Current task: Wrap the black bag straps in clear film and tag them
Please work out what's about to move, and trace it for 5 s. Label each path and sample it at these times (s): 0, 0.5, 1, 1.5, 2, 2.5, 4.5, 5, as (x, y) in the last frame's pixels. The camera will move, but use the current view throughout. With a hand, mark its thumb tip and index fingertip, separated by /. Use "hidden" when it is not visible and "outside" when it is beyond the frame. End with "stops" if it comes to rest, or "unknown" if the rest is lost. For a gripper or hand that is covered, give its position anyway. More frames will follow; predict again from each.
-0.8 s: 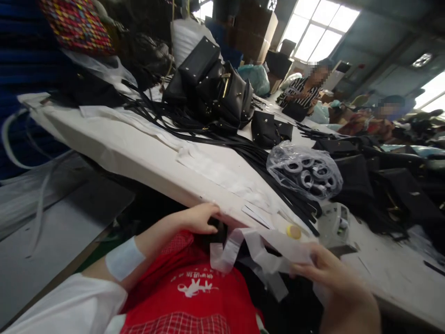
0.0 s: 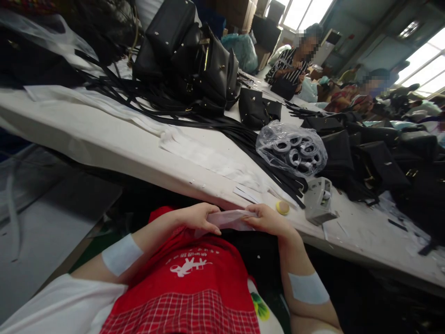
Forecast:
translucent film sleeve: (231, 219) (232, 220) (235, 210) (234, 217) (231, 210) (232, 207) (200, 193) (198, 193)
left hand: (223, 232)/(220, 224) (230, 208)/(230, 216) (235, 218)/(235, 229) (238, 225)/(244, 232) (237, 220)/(234, 231) (237, 219)/(222, 232) (204, 195)/(211, 209) unknown
right hand: (242, 220)/(243, 223) (241, 218)/(241, 218) (243, 207)/(242, 208) (238, 209)/(246, 215) (238, 215)/(236, 215) (233, 213)/(238, 217) (242, 136)/(245, 136) (233, 130)/(229, 127)

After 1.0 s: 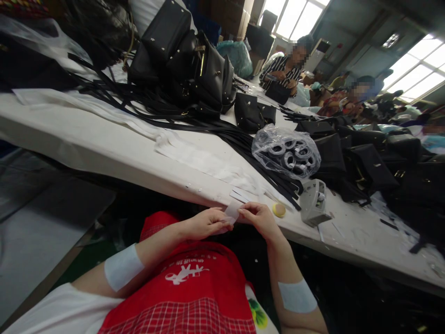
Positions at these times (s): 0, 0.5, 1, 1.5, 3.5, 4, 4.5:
translucent film sleeve: (232, 214) (231, 221) (227, 214) (229, 211) (196, 198) (194, 198) (191, 197)
left hand: (232, 223)/(231, 234) (235, 230)/(241, 237) (233, 224)/(231, 236) (234, 224)/(219, 237) (200, 201)/(207, 214) unknown
right hand: (239, 211)/(239, 212) (234, 213)/(243, 219) (234, 220)/(233, 220) (229, 218)/(235, 221) (238, 140)/(240, 140) (228, 134)/(225, 131) (230, 130)/(232, 132)

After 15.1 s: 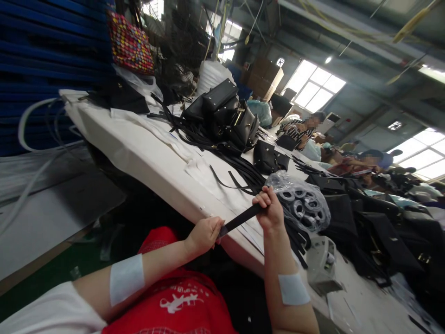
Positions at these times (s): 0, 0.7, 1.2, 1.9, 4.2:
translucent film sleeve: (220, 233) (246, 234) (240, 248) (272, 221) (278, 210)
pair of black bag straps: (256, 206) (295, 200) (313, 198) (358, 171) (278, 210)
left hand: (224, 220)/(220, 236) (249, 220)/(247, 234) (280, 205)/(273, 221) (349, 161)/(334, 187) (195, 245)/(193, 246)
right hand: (267, 187)/(262, 192) (332, 154)/(319, 163) (345, 152)/(326, 153) outside/(418, 135) (345, 153)/(340, 160)

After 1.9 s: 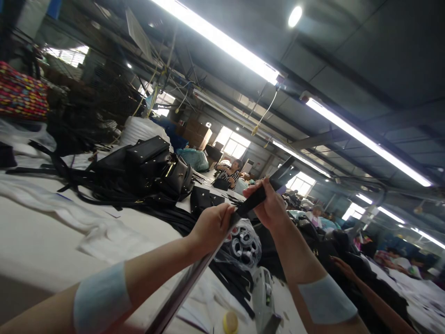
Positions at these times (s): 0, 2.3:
translucent film sleeve: (191, 276) (209, 260)
pair of black bag straps: (240, 212) (209, 260)
left hand: (234, 206)/(233, 225) outside
right hand: (267, 177)/(255, 188) (248, 193)/(247, 198)

